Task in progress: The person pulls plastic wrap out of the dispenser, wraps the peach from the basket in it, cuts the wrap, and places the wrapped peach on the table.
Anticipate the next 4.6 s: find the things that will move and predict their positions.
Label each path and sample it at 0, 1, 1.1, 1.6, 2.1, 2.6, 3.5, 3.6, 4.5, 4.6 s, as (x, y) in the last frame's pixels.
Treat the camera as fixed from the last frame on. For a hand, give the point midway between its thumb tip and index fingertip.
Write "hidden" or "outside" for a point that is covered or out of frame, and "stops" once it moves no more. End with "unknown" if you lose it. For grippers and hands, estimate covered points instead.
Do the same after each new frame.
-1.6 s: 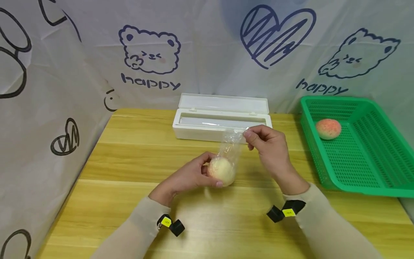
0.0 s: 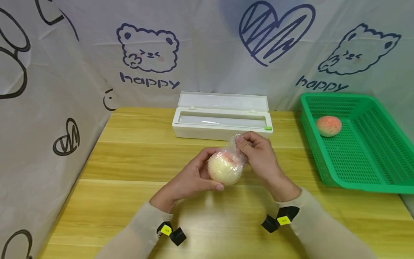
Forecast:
yellow and pink peach: (225, 168) (223, 154) (224, 151) (227, 160) (227, 163) (232, 161) (232, 155) (233, 155) (229, 163) (229, 163)
clear plastic wrap sheet: (234, 153) (227, 149) (227, 148) (229, 159) (227, 163) (232, 161) (232, 154) (233, 155) (229, 162) (229, 162)
left hand: (222, 167) (220, 156) (219, 153) (222, 158) (222, 160) (224, 154) (229, 156) (228, 157) (225, 146) (226, 147)
right hand: (234, 140) (238, 140) (235, 139) (232, 138) (224, 145) (229, 140) (236, 135) (236, 135) (229, 142) (228, 141)

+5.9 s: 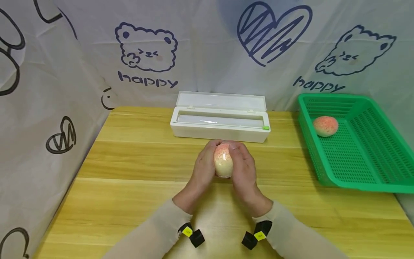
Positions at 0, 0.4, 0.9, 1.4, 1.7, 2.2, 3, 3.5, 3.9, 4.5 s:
left hand: (218, 141) (217, 140) (213, 139) (214, 143) (211, 141) (218, 147) (215, 140) (216, 151) (213, 147) (219, 152)

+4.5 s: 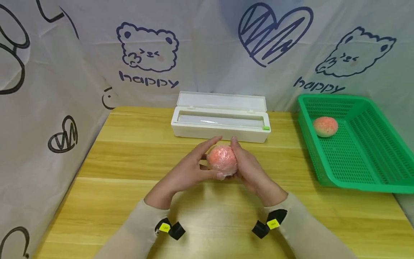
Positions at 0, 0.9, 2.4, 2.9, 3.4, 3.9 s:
yellow and pink peach: (222, 160) (218, 155) (186, 156) (204, 161) (216, 165) (217, 164)
clear plastic wrap sheet: (222, 160) (218, 155) (186, 155) (204, 161) (216, 164) (217, 164)
left hand: (220, 152) (213, 143) (189, 152) (204, 159) (215, 162) (217, 160)
right hand: (223, 142) (217, 145) (233, 160) stops

